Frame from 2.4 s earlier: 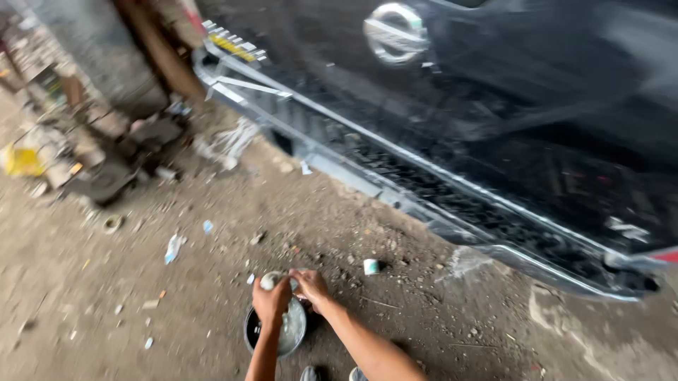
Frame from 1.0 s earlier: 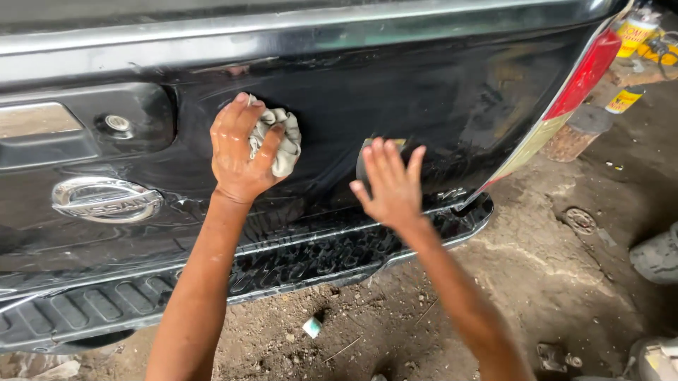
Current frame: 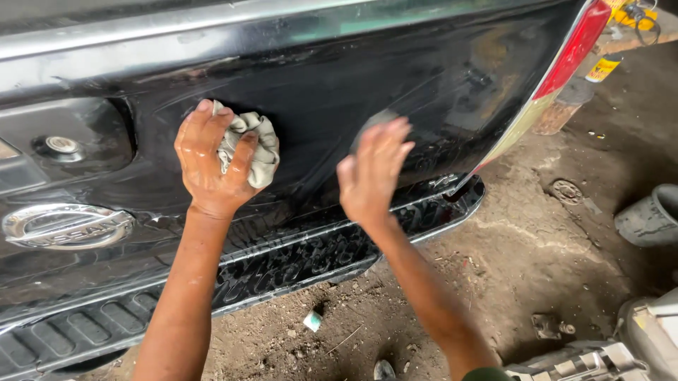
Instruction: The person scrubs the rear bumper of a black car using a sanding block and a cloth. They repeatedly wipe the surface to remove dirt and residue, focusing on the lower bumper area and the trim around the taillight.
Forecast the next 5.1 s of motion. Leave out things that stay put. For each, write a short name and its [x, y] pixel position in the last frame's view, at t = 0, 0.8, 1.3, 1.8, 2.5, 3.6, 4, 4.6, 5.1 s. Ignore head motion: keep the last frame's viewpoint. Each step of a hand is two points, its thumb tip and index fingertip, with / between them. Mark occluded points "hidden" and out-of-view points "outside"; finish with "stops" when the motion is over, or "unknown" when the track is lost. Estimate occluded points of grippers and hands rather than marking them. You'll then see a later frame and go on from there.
crumpled light grey cloth: [251, 148] [249, 152] [253, 151] [250, 153] [243, 160] [378, 120] [411, 113] [528, 71] [363, 125]
grey sandpaper sanding block: [376, 138] [344, 182] [391, 138] [429, 112] [499, 83] [471, 152] [477, 146] [484, 126] [402, 173]
left hand: [262, 128]/[253, 132] [259, 136]/[251, 137] [263, 139]/[256, 134] [257, 143]/[249, 138] [256, 149]/[245, 149] [383, 110]/[384, 108] [424, 104]/[424, 87] [529, 68]/[544, 54] [365, 116]/[380, 111]
right hand: [345, 159]/[377, 125] [346, 181]/[342, 150] [371, 162]/[349, 138] [389, 145]/[421, 100] [439, 107]/[478, 71] [449, 155]/[486, 125] [460, 155]/[490, 125] [460, 142]/[485, 119] [387, 184]/[409, 158]

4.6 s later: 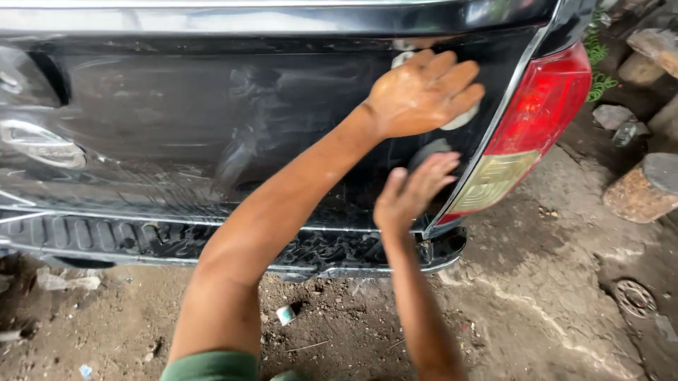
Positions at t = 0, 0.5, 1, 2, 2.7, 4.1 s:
crumpled light grey cloth: [450, 106] [224, 113] [189, 116] [183, 123] [172, 114] [179, 116]
grey sandpaper sanding block: [430, 161] [312, 180] [407, 183] [402, 214] [399, 200] [386, 214]
left hand: [454, 102]/[468, 89] [238, 105]/[232, 102] [200, 110]/[196, 102] [196, 124]/[187, 109] [188, 117]/[174, 101] [196, 118]/[183, 101]
right hand: [396, 170]/[435, 154] [299, 187]/[320, 167] [368, 177]/[413, 180] [385, 218]/[410, 206] [385, 209]/[411, 197] [374, 205]/[407, 209]

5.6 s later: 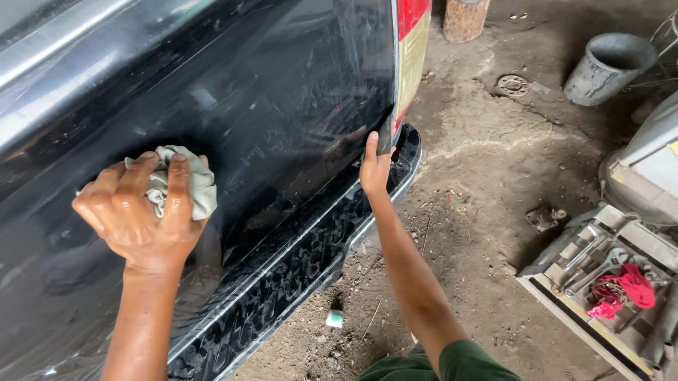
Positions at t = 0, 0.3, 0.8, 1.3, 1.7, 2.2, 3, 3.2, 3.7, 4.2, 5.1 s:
crumpled light grey cloth: [181, 183] [183, 182] [175, 183] [181, 183] [183, 184] [180, 179] [176, 182] [180, 190] [180, 197] [179, 200] [178, 205]
grey sandpaper sanding block: [386, 132] [389, 124] [379, 123] [381, 132] [381, 126] [369, 124] [312, 167] [361, 110] [345, 113] [296, 155] [329, 96]
left hand: [197, 166]/[177, 161] [197, 166]/[180, 157] [191, 166]/[174, 156] [197, 166]/[179, 159] [198, 169]/[178, 160] [197, 163]/[175, 155] [184, 176]/[177, 161] [184, 182]/[181, 171] [181, 182]/[181, 176] [181, 188]/[181, 182] [179, 190]/[180, 183]
right hand: [373, 135]/[389, 119] [376, 121]/[382, 115] [367, 132]/[388, 111] [364, 139]/[385, 124] [360, 133]/[386, 115] [350, 136]/[375, 119] [299, 176]/[332, 145] [328, 117]/[362, 94] [325, 122]/[357, 100] [288, 165]/[326, 131] [308, 126]/[346, 91]

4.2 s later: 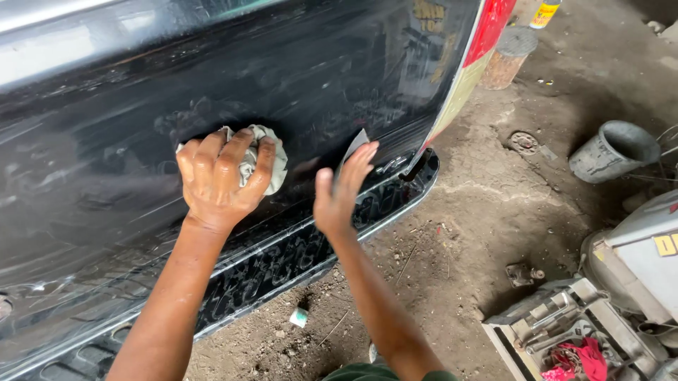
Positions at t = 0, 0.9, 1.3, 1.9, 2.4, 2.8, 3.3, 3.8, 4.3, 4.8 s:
grey sandpaper sanding block: [356, 151] [405, 110] [421, 105] [355, 154] [432, 113] [439, 111] [443, 105] [386, 131] [410, 104] [429, 84]
left hand: [262, 148]/[270, 142] [259, 150]/[268, 144] [259, 149]/[269, 143] [259, 148]/[266, 142] [264, 151]/[269, 142] [270, 151]/[266, 145] [274, 154]/[275, 149] [277, 157]/[275, 150] [276, 154]/[277, 145] [285, 150]/[279, 146]
right hand: [347, 158]/[389, 138] [377, 130]/[421, 110] [397, 119]/[436, 102] [346, 164]/[386, 143] [415, 114]/[443, 108] [427, 111]/[450, 92] [429, 113]/[453, 89] [357, 156]/[391, 130] [385, 125]/[422, 98] [389, 108]/[426, 89]

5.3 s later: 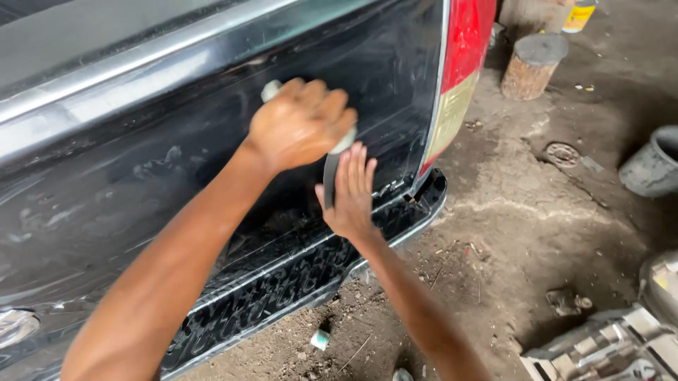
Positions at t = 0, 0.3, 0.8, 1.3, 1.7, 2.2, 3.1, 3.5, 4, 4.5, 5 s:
crumpled light grey cloth: [334, 133] [421, 86] [213, 188] [154, 219] [141, 217] [145, 214] [143, 213] [141, 215] [141, 212] [161, 211] [145, 232]
grey sandpaper sanding block: [334, 178] [378, 147] [271, 195] [352, 129] [377, 141] [397, 154] [359, 186] [374, 181] [396, 178] [409, 155] [407, 158]
left hand: [335, 126]/[332, 121] [413, 75]/[414, 61] [212, 175]/[207, 178] [169, 195]/[142, 207] [161, 192]/[127, 200] [165, 187]/[135, 198] [160, 194]/[129, 203] [162, 196]/[127, 206] [155, 198]/[131, 201] [168, 199]/[152, 204] [152, 225]/[133, 227]
right hand: [337, 168]/[367, 136] [344, 174]/[385, 147] [274, 209]/[288, 171] [322, 164]/[356, 128] [344, 164]/[382, 140] [375, 156]/[413, 148] [334, 200]/[373, 178] [349, 193]/[386, 172] [376, 181]/[402, 167] [392, 157]/[421, 140] [394, 164]/[416, 142]

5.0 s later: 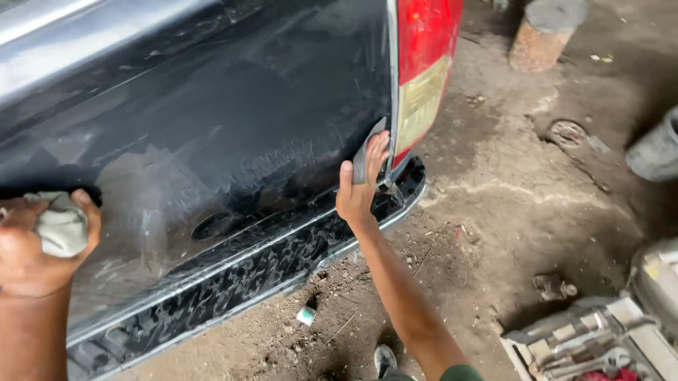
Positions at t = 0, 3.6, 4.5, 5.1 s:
crumpled light grey cloth: [60, 223] hidden [547, 199] [513, 177]
grey sandpaper sanding block: [368, 153] hidden [487, 201] [421, 231]
left hand: [71, 215]/[43, 219] outside [477, 209]/[463, 204] [440, 219]/[400, 237]
right hand: [350, 159]/[380, 135] [563, 220]/[548, 220] [561, 207]/[501, 189] [525, 191]/[501, 180]

